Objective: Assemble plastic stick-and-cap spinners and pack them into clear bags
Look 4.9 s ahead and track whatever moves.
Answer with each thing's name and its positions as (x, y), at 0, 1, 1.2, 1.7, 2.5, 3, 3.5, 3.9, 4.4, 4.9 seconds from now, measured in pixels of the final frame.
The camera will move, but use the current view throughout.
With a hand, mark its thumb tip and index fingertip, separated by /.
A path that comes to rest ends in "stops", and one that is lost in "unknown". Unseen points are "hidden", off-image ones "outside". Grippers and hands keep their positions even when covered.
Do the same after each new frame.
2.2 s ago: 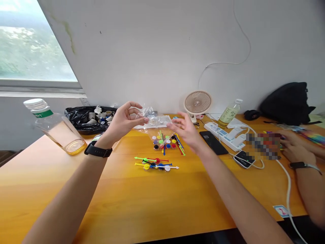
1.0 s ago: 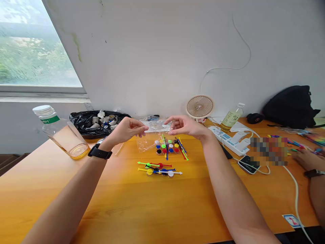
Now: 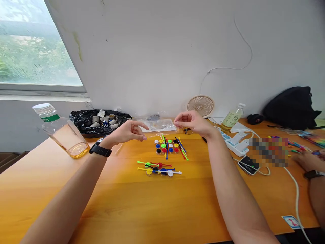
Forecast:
clear plastic zip bag: (159, 126) (153, 139) (154, 140) (154, 142) (142, 134) (142, 133) (148, 131) (153, 134) (155, 134) (143, 139)
green arrow spinner: (147, 164) (147, 164) (147, 164) (147, 164) (148, 164) (143, 158) (162, 126) (166, 130) (158, 133) (145, 141)
left hand: (148, 140)/(150, 131) (153, 149)/(164, 136) (154, 148)/(164, 135) (154, 153)/(163, 139) (139, 147)/(143, 128) (138, 146)/(143, 128) (140, 145)/(147, 128) (145, 144)/(153, 130) (153, 145)/(158, 127) (145, 142)/(146, 137)
right hand: (174, 125)/(176, 125) (165, 141)/(161, 139) (163, 147)/(154, 144) (161, 149)/(153, 150) (156, 170)/(157, 165) (151, 157)/(152, 158) (168, 126)/(167, 129) (172, 131)/(171, 130) (163, 131)/(165, 127) (169, 147)/(169, 148)

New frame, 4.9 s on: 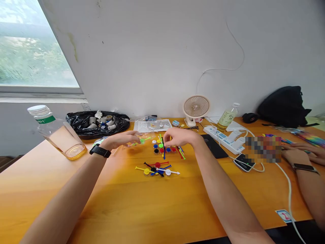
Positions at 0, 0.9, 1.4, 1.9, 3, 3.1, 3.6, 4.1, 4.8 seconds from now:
clear plastic zip bag: (140, 140) (141, 138) (144, 136) hidden (132, 129) (133, 129) (142, 137) (153, 148) (151, 148)
green arrow spinner: (142, 141) (135, 141) (140, 142) hidden (132, 135) (133, 138) (140, 145) (153, 155) (150, 153)
red arrow spinner: (157, 165) (158, 140) (156, 131) hidden (133, 137) (135, 136) (139, 139) (149, 150) (147, 150)
black arrow spinner: (153, 169) (153, 169) (153, 169) (153, 169) (153, 168) (152, 168) (158, 128) (158, 135) (154, 153)
left hand: (142, 142)/(143, 137) (141, 141)/(147, 132) (145, 143)/(154, 132) unknown
right hand: (166, 146)/(166, 147) (164, 140)/(165, 141) (161, 128)/(161, 132) (160, 128)/(158, 129) (146, 167)/(142, 165) (146, 167)/(141, 167) (162, 119)/(159, 117) (158, 128)/(155, 127) (154, 138)/(155, 140)

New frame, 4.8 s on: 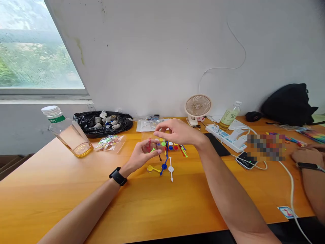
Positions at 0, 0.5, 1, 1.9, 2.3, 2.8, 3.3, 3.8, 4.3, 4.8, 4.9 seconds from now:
clear plastic zip bag: (154, 145) (139, 132) (140, 134) (153, 146) (152, 144) (150, 145) (149, 144) (152, 147) (154, 147) stops
green arrow spinner: (153, 150) (139, 141) (142, 143) (153, 155) (151, 151) (152, 148) (152, 148) (154, 152) (156, 153) stops
red arrow spinner: (150, 146) (137, 137) (139, 140) (150, 148) (148, 145) (147, 145) (147, 145) (150, 148) stops
black arrow spinner: (157, 150) (144, 140) (145, 145) (155, 158) (155, 156) (154, 155) (153, 154) (155, 156) stops
yellow arrow spinner: (150, 168) (150, 168) (148, 168) (157, 142) (158, 145) (155, 147) (154, 148) (157, 152) (159, 153) stops
blue arrow spinner: (164, 166) (164, 166) (164, 166) (164, 166) (164, 166) (164, 166) (160, 163) (159, 126) (158, 133) (161, 145) (162, 148)
left hand: (163, 151)/(163, 143) (151, 143)/(148, 137) (150, 145)/(147, 141) (162, 157)/(162, 150) (160, 154)/(159, 148) (157, 151)/(157, 144) (156, 150)/(157, 145) (160, 155)/(161, 147) (162, 156)/(163, 148) stops
right hand: (157, 135)/(158, 138) (155, 125)/(154, 123) (147, 170)/(145, 170) (157, 132)/(154, 134) (160, 129)/(159, 132) (171, 162)/(167, 162) (167, 161)/(166, 163) (164, 123)/(163, 127) (163, 127)/(160, 132) (162, 132)/(161, 135) (163, 130)/(161, 133)

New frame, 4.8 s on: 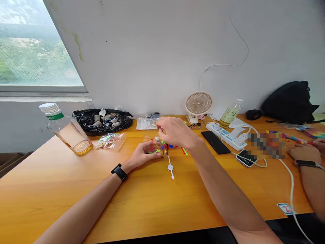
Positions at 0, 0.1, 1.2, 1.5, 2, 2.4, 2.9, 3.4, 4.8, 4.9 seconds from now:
clear plastic zip bag: (154, 146) (154, 146) (152, 146) (153, 147) (154, 149) (153, 154) (158, 151) (159, 159) (159, 162) (159, 162)
green arrow spinner: (156, 151) (157, 151) (148, 154) (149, 157) (151, 157) (149, 160) (154, 160) (156, 168) (155, 172) (155, 172)
red arrow spinner: (152, 147) (152, 147) (150, 146) (151, 147) (153, 149) (154, 152) (156, 157) (158, 162) (157, 165) (157, 165)
black arrow spinner: (157, 155) (158, 155) (153, 154) (154, 156) (156, 157) (154, 159) (160, 160) (161, 169) (160, 173) (160, 173)
yellow arrow spinner: (159, 151) (160, 151) (158, 152) (158, 152) (159, 154) (161, 156) (163, 158) (164, 165) (165, 169) (165, 170)
blue arrow spinner: (161, 143) (162, 146) (159, 144) (160, 146) (162, 148) (160, 150) (166, 151) (168, 161) (167, 163) (166, 163)
white arrow spinner: (170, 167) (170, 167) (165, 171) (158, 130) (147, 140) (151, 153) (154, 152) (154, 161) (154, 164) (154, 164)
left hand: (163, 155)/(165, 147) (163, 155)/(165, 146) (147, 136)/(158, 140) (158, 150)/(160, 142) (158, 148)/(162, 144) (159, 149)/(163, 145) (164, 153)/(166, 151) (160, 147)/(161, 147) (155, 146)/(155, 143) (154, 146)/(154, 144)
right hand: (162, 129)/(161, 132) (163, 128)/(162, 131) (163, 166)/(166, 160) (167, 122)/(167, 123) (149, 131)/(150, 134) (151, 140)/(150, 136) (163, 136)/(164, 121) (164, 147)/(166, 149) (168, 146)/(166, 144) (170, 146)/(166, 146)

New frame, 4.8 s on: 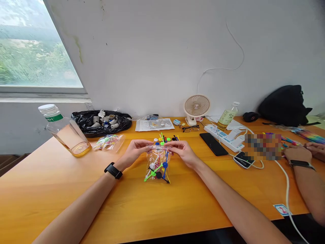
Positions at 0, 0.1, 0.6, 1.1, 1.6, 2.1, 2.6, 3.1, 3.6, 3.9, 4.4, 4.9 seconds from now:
clear plastic zip bag: (157, 163) (157, 164) (159, 161) (159, 171) (161, 171) (160, 164) (160, 164) (161, 164) (161, 163) (160, 167) (159, 174) (157, 178)
green arrow spinner: (153, 174) (153, 174) (155, 170) (155, 180) (157, 180) (156, 174) (157, 172) (157, 172) (157, 170) (156, 174) (155, 180) (152, 183)
red arrow spinner: (155, 167) (155, 167) (157, 164) (157, 172) (159, 170) (158, 166) (158, 165) (159, 165) (159, 164) (160, 168) (158, 174) (156, 180)
black arrow spinner: (159, 175) (159, 175) (160, 172) (161, 180) (162, 181) (161, 175) (161, 173) (161, 173) (161, 171) (161, 176) (161, 183) (158, 186)
yellow arrow spinner: (164, 171) (163, 171) (165, 168) (166, 176) (168, 178) (166, 171) (168, 169) (167, 169) (168, 168) (167, 172) (168, 179) (165, 186)
blue arrow spinner: (165, 165) (165, 165) (166, 162) (167, 169) (168, 169) (166, 165) (168, 163) (167, 163) (168, 162) (167, 165) (166, 171) (165, 175)
white arrow spinner: (152, 166) (152, 166) (153, 163) (154, 171) (155, 172) (154, 166) (155, 164) (155, 164) (155, 163) (155, 167) (154, 172) (152, 174)
left hand: (153, 147)/(154, 145) (152, 148)/(153, 146) (155, 147)/(154, 142) (161, 151)/(161, 152) (156, 152)/(152, 157) (153, 149)/(154, 147) (156, 149)/(156, 148) (154, 149)/(154, 149) (156, 151)/(155, 150) (158, 151)/(159, 147) (162, 160)/(161, 160) (160, 163)/(153, 165)
right hand: (167, 148)/(164, 146) (168, 148)/(165, 148) (166, 147)/(167, 144) (162, 152)/(162, 153) (164, 154)/(165, 156) (168, 150)/(164, 147) (169, 148)/(167, 148) (168, 149)/(166, 148) (167, 148)/(166, 146) (163, 153)/(163, 155) (162, 158)/(165, 160) (164, 163)/(168, 163)

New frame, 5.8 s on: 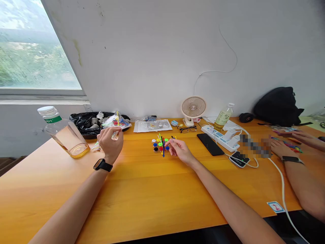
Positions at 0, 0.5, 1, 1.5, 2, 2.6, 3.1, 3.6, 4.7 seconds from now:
clear plastic zip bag: (115, 124) (114, 140) stops
green arrow spinner: (116, 123) (111, 140) stops
green plastic stick: (161, 139) (161, 139) (161, 139) (161, 139) (161, 139) (161, 139) (162, 140) (162, 139) (161, 146)
left hand: (120, 132)/(121, 131) (139, 144)/(142, 140) (157, 161)/(162, 149) stops
right hand: (170, 140)/(165, 147) (163, 153)/(164, 154) (161, 154)/(159, 146) (160, 155)/(160, 145) (159, 156)/(160, 149) (157, 158)/(157, 146) (157, 159)/(157, 150) (158, 158)/(157, 149) (160, 155)/(159, 150)

